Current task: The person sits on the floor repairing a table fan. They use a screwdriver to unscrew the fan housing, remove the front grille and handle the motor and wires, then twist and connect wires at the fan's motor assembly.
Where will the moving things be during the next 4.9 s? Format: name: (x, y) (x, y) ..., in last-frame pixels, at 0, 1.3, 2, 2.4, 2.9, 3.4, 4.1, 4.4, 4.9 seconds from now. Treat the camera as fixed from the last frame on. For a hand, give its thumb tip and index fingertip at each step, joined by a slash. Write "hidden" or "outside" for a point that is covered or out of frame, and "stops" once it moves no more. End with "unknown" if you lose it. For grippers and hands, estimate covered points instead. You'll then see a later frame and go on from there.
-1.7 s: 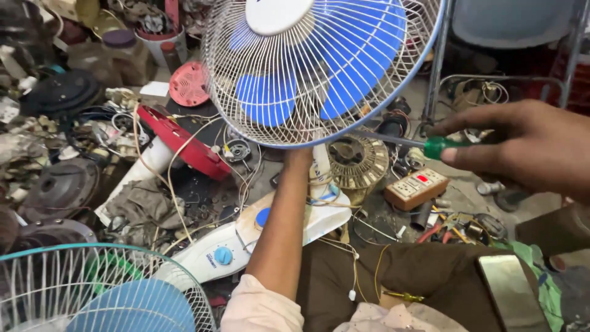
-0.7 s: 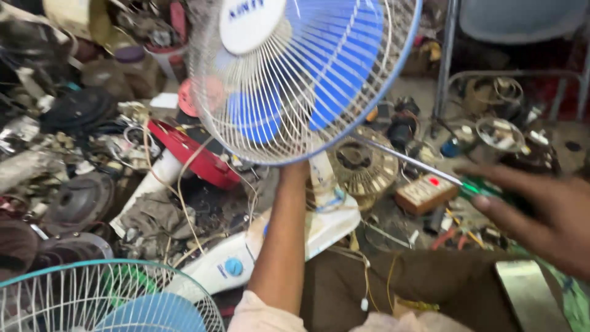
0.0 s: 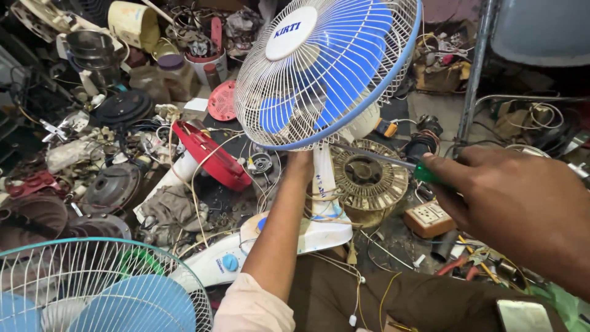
green-handled screwdriver: (415, 168) (392, 193) (391, 179) (391, 180) (389, 180) (384, 190) (385, 192) (386, 183) (386, 184)
right hand: (438, 195)/(434, 168) (432, 225)/(422, 189) (426, 205)/(423, 179) (427, 210)/(422, 177) (431, 212)/(424, 179) (441, 227)/(415, 186) (434, 225)/(422, 187) (436, 217)/(424, 181) (437, 218)/(423, 178)

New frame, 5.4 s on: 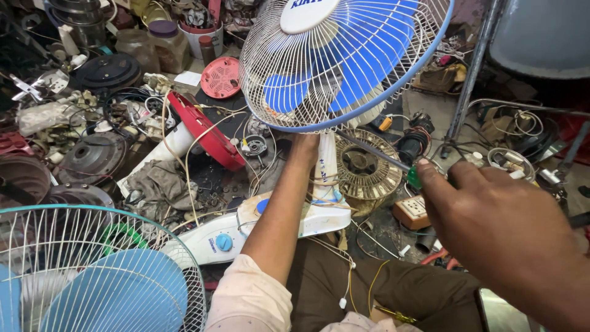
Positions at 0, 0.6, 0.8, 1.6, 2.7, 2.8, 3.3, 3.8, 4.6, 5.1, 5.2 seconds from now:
blue and white Kirti table fan: (329, 92) (329, 92) (331, 92) (330, 93) (329, 107) (329, 107) (375, 108) (412, 99) (359, 100) (370, 107) (369, 107)
green-handled screwdriver: (407, 170) (408, 164) (407, 163) (405, 147) (429, 182) (439, 204) (375, 281) stops
left hand: (319, 115)/(321, 108) (321, 115)/(324, 106) (322, 117)/(325, 107) (319, 118)/(325, 105) (326, 116)/(321, 96) (322, 119)/(319, 100) (359, 125)/(355, 104) (388, 128)/(389, 109) (368, 152)/(365, 135) (356, 142)/(350, 133) (358, 146)/(353, 138)
right hand: (442, 207)/(433, 172) (452, 204)/(431, 160) (454, 204)/(432, 159) (443, 174)/(415, 132) (457, 203)/(454, 187) (463, 235)/(461, 215) (422, 258)/(425, 254) (460, 91)/(438, 87) (449, 90)/(438, 84) (459, 99)/(441, 94) (460, 101)/(440, 95)

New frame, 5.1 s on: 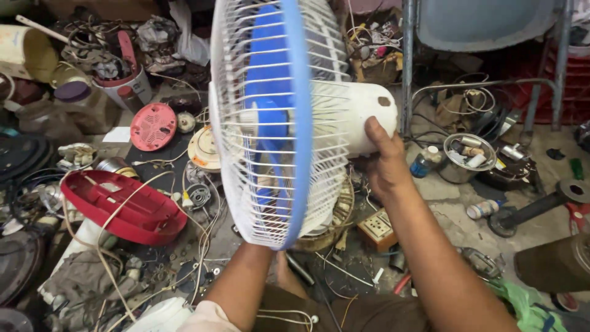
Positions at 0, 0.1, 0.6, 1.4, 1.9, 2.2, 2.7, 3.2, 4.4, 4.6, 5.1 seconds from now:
blue and white Kirti table fan: (295, 138) (295, 137) (286, 135) (305, 164) (312, 173) (321, 174) (324, 166) (332, 161) (335, 160) (336, 160) (339, 164)
green-handled screwdriver: outside outside outside outside outside outside outside (384, 218) (366, 198) (365, 198) (370, 185)
left hand: (297, 173)/(291, 162) (300, 176)/(296, 167) (299, 163)/(290, 149) (336, 205)/(334, 194) (314, 181)/(312, 173) (321, 179)/(319, 165) (317, 182)/(318, 179) (327, 177)/(322, 169) (327, 175)/(322, 167) (329, 175)/(324, 166) (330, 184)/(326, 178)
right hand: (373, 121)/(363, 111) (376, 123)/(362, 112) (373, 113)/(359, 106) (378, 133)/(364, 142) (376, 308)/(377, 313) outside outside/(413, 327) (453, 246)/(430, 213) (453, 259)/(407, 194) (454, 256)/(405, 196) (444, 196)/(391, 206)

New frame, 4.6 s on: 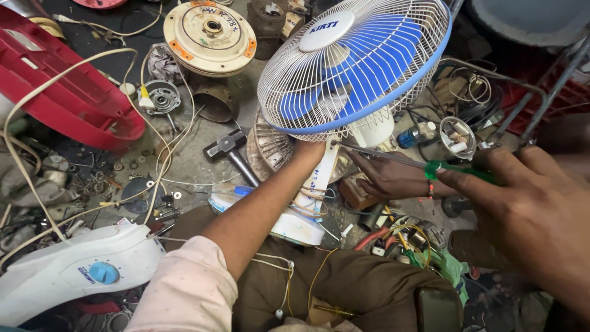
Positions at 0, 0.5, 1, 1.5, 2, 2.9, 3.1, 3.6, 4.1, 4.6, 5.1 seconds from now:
blue and white Kirti table fan: (341, 106) (343, 111) (353, 116) (351, 118) (354, 114) (345, 116) (346, 117) (352, 121) (349, 115) (347, 123) (319, 136)
green-handled screwdriver: (426, 167) (419, 151) (433, 167) (425, 164) (421, 159) (421, 160) (410, 159) (430, 165) (409, 160) (417, 165) (431, 285)
left hand: (330, 121)/(325, 109) (327, 130)/(321, 122) (335, 137)/(326, 127) (337, 140)/(329, 130) (336, 132)/(332, 119) (333, 133)/(325, 119) (334, 136)/(327, 127) (337, 140)/(330, 133) (334, 134)/(328, 129) (336, 136)/(330, 131) (341, 126)/(333, 111)
right hand: (470, 240)/(445, 172) (474, 181)/(412, 175) (460, 187)/(468, 163) (439, 193)/(434, 164) (434, 197)/(425, 157) (437, 175)/(445, 146) (448, 234)/(430, 158) (453, 182)/(450, 158) (449, 236)/(422, 160) (446, 183)/(437, 157) (434, 302)/(444, 290)

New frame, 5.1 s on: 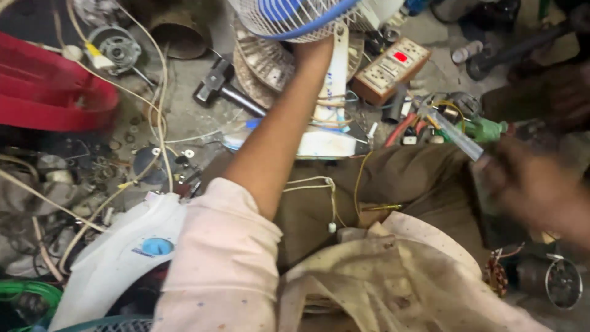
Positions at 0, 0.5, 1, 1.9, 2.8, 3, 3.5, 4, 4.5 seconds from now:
blue and white Kirti table fan: (313, 32) (299, 35) (293, 16) outside outside outside outside outside outside
green-handled screwdriver: (478, 155) (401, 230) (383, 217) stops
small white plastic knob: hidden hidden hidden (344, 88) (357, 37) (344, 35) (341, 35) (340, 36) hidden
left hand: (336, 10)/outside (317, 25)/(307, 21) (298, 23)/(302, 38) (297, 54)/(297, 45) (301, 66)/(303, 57) (304, 66)/(304, 55) (301, 64)/(300, 51) (305, 66)/(303, 58) (328, 59)/(322, 42)
right hand: (482, 170)/(489, 156) (390, 203)/(392, 191) (326, 117)/(331, 110) (344, 86)/(343, 93) (357, 51)/(361, 22) (346, 47)/(347, 20) (348, 46)/(343, 30) (346, 49)/(342, 32) (333, 41)/(360, 34)

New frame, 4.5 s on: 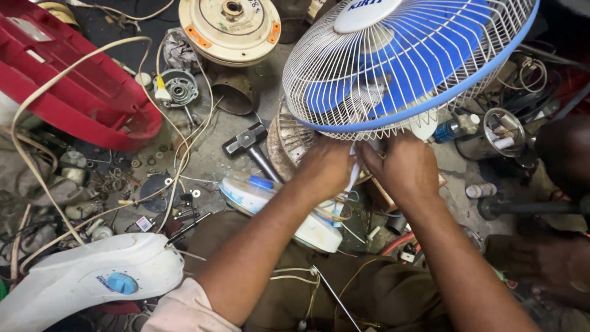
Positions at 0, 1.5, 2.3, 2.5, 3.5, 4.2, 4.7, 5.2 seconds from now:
small white plastic knob: hidden (369, 189) (375, 148) (373, 146) (366, 141) (362, 143) stops
left hand: (352, 160)/(351, 144) (333, 199)/(329, 178) (347, 154)/(339, 148) (347, 151)/(344, 146) (350, 148)/(351, 131) (347, 148)/(347, 131) (353, 158)/(336, 143) (340, 152)/(340, 133)
right hand: (361, 147)/(386, 150) (365, 193)/(368, 174) (376, 157)/(380, 137) (373, 157)/(377, 139) (355, 147)/(380, 152) (356, 140)/(379, 154) (362, 149)/(376, 150) (356, 146)/(380, 154)

